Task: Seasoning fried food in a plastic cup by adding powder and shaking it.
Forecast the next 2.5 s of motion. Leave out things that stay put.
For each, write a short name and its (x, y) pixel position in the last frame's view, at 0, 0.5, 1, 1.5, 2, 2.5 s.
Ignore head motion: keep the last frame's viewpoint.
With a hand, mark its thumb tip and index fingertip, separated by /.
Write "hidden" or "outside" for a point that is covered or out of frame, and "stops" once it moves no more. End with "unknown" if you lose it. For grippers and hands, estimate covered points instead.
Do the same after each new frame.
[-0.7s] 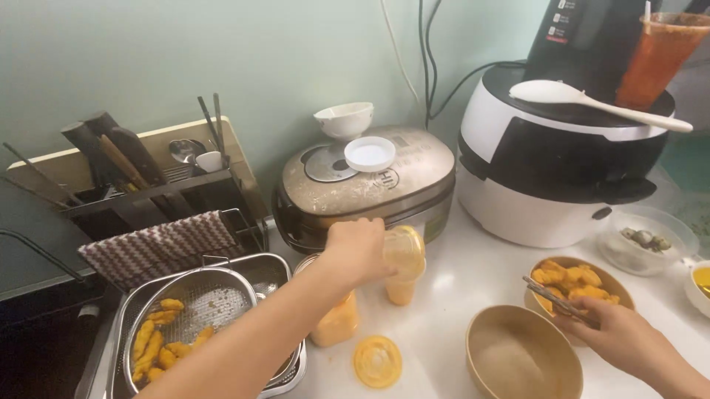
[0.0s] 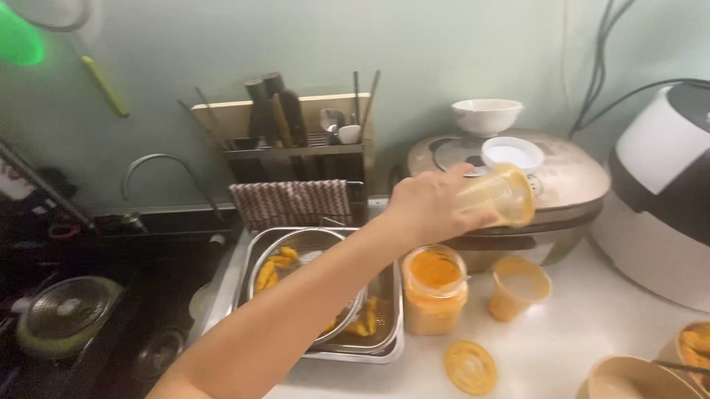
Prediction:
translucent yellow plastic cup: (495, 197) (247, 267) (224, 298) (225, 301) (230, 294) (226, 299)
pair of long dark chopsticks: (546, 341) (412, 314) (363, 288) (306, 254) (330, 262) (283, 247)
small golden fried food piece: (290, 253) (290, 253) (290, 253) (287, 250) (267, 290) (247, 330)
left hand: (485, 226)/(460, 180) (252, 275)/(257, 247) (217, 326)/(226, 279) (218, 324)/(233, 285) (222, 317)/(237, 280) (219, 318)/(236, 281)

